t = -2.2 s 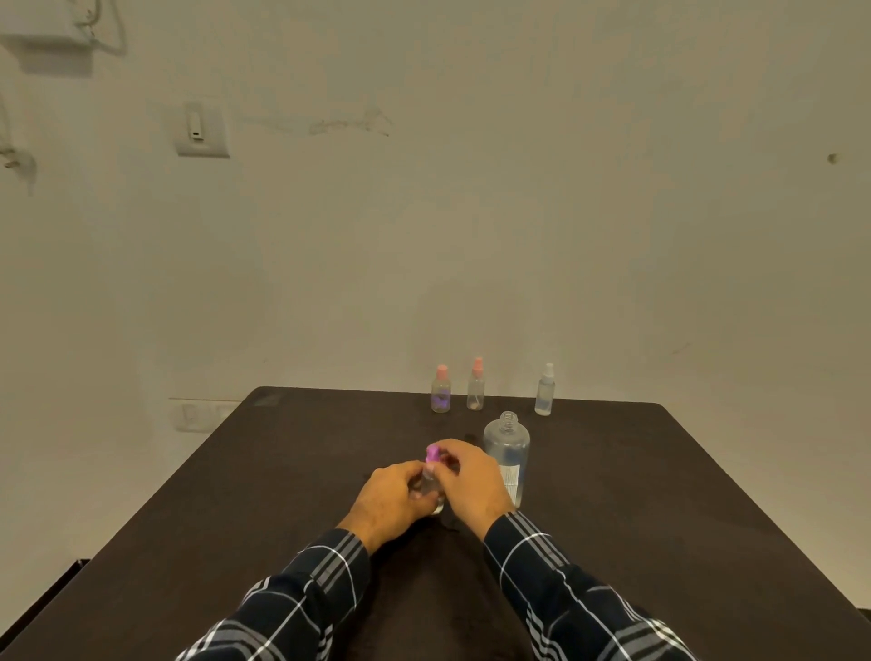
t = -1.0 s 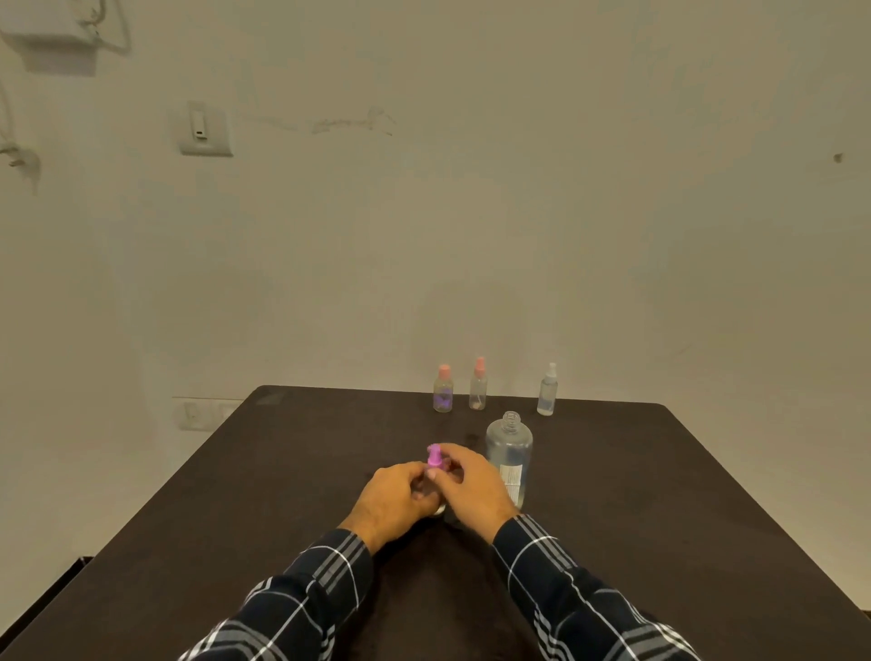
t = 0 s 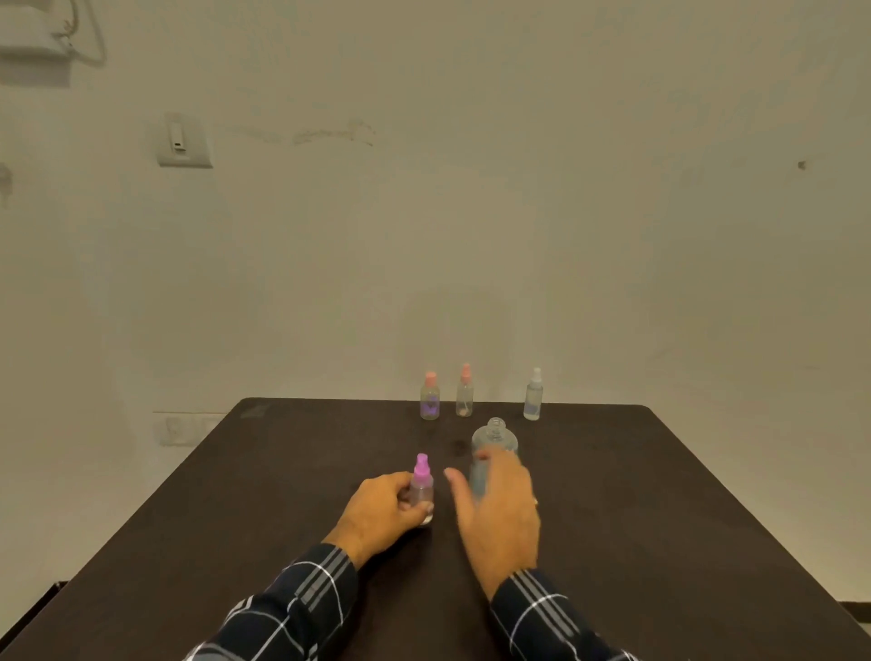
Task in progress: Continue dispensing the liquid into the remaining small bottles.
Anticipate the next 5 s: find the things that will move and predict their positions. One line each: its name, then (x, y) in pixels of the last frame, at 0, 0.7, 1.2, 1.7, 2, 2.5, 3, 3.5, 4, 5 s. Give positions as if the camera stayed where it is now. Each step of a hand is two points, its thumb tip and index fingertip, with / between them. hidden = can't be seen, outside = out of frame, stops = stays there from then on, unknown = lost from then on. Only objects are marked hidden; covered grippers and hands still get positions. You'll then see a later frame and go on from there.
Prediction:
small spray bottle with purple top: (422, 492) (442, 440) (492, 400) (501, 398) stops
small clear bottle: (464, 398) (464, 398) (464, 398) (464, 398) (464, 398) (464, 398) (464, 398) (464, 398) (460, 405) (452, 420)
pink spray nozzle with tube: (465, 372) (465, 372) (465, 372) (465, 372) (465, 372) (465, 372) (465, 372) (465, 372) (465, 372) (449, 387)
left hand: (432, 506)/(430, 496) (452, 451)/(451, 438) (494, 405)/(489, 393) (506, 404)/(498, 390) (506, 402)/(498, 384) (501, 396)/(500, 360) (499, 398)/(506, 361) (500, 396)/(507, 360) (477, 370)/(463, 353) (458, 402)/(447, 397)
right hand: (449, 469)/(476, 447) (466, 461)/(490, 430) (466, 463)/(490, 428) (467, 465)/(493, 430) stops

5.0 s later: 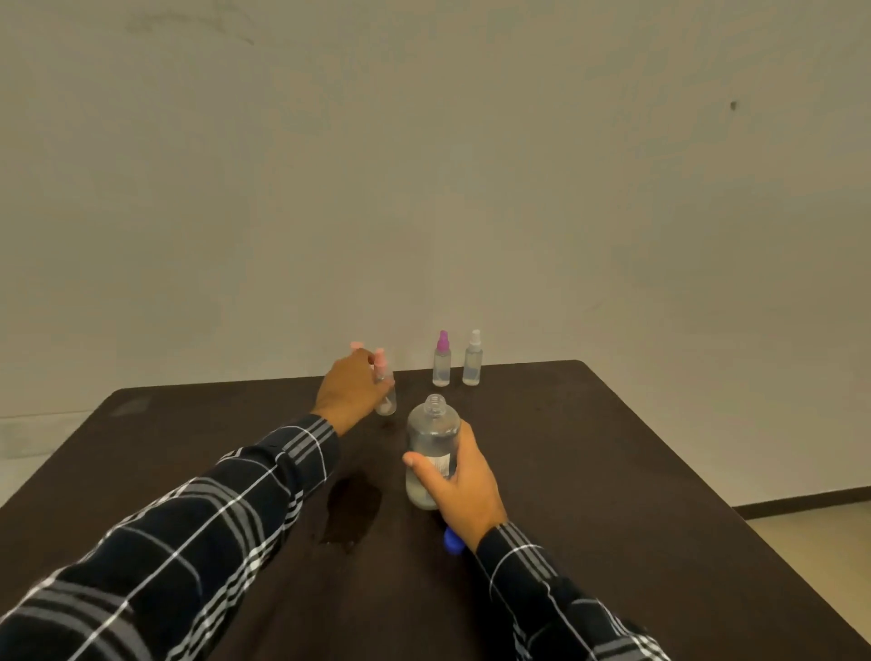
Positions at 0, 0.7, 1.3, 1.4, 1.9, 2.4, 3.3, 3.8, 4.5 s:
large clear bottle with white label: (433, 452) (436, 512) stops
small clear bottle: (385, 393) (354, 508) (345, 504) (345, 504) (345, 502) (345, 502) (345, 503) (345, 501) (337, 487)
pink spray nozzle with tube: (380, 358) (352, 463) (348, 459) (347, 460) (347, 462) (347, 463) (347, 462) (348, 458) (382, 429)
left hand: (391, 376)/(377, 370) (361, 501)/(354, 478) (357, 501)/(345, 493) (358, 501)/(345, 492) (359, 505)/(346, 489) (358, 508)/(347, 489) (357, 510)/(345, 492) (365, 509)/(348, 490) (349, 500)/(334, 478)
right hand: (405, 458)/(432, 414) (391, 482)/(399, 469) (344, 467)/(352, 460) (345, 462)/(347, 455) (344, 464)/(347, 447) (343, 462)/(343, 458) (342, 465)/(347, 460) (345, 454)/(339, 452) (384, 409)/(379, 447)

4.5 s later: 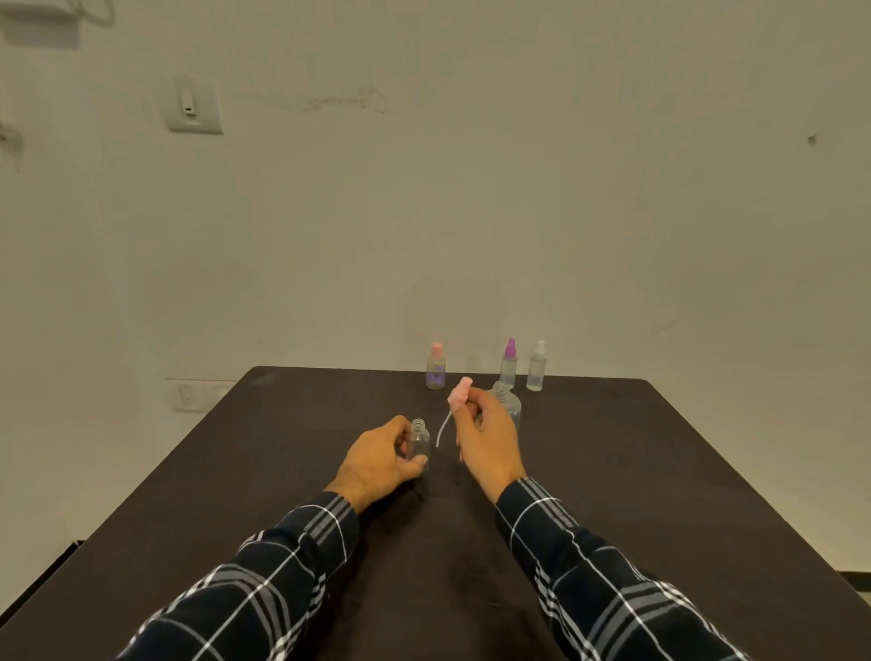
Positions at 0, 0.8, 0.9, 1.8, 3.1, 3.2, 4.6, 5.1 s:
large clear bottle with white label: (509, 412) (509, 412) (509, 412) (477, 413) (469, 416) (470, 415) (471, 407) (471, 406)
pink spray nozzle with tube: (460, 394) (445, 459) stops
left hand: (426, 459)/(416, 441) (426, 459)/(417, 437) (425, 458)/(418, 425) (430, 448)/(422, 420) stops
right hand: (462, 381)/(455, 413) (495, 422)/(504, 431) (499, 413)/(527, 411) (459, 441)/(464, 387) (454, 442)/(436, 397) (454, 441)/(436, 396) (457, 432)/(432, 392) (460, 429)/(431, 390)

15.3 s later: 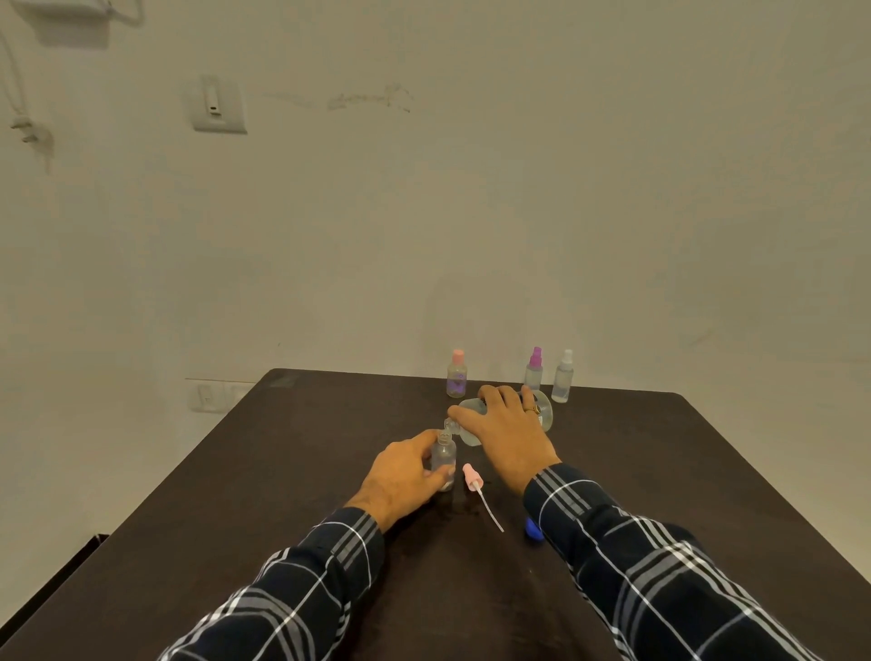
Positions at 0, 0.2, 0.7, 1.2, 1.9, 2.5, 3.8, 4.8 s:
large clear bottle with white label: (499, 417) (500, 416) (500, 418) (499, 417) (499, 418) (500, 417) (508, 426) (526, 436)
right hand: (485, 434)/(451, 399) (489, 434)/(453, 398) (486, 433)/(452, 399) (487, 435)/(452, 400) (486, 434)/(452, 400) (487, 434)/(453, 399) (483, 441)/(499, 388) (463, 471)/(477, 469)

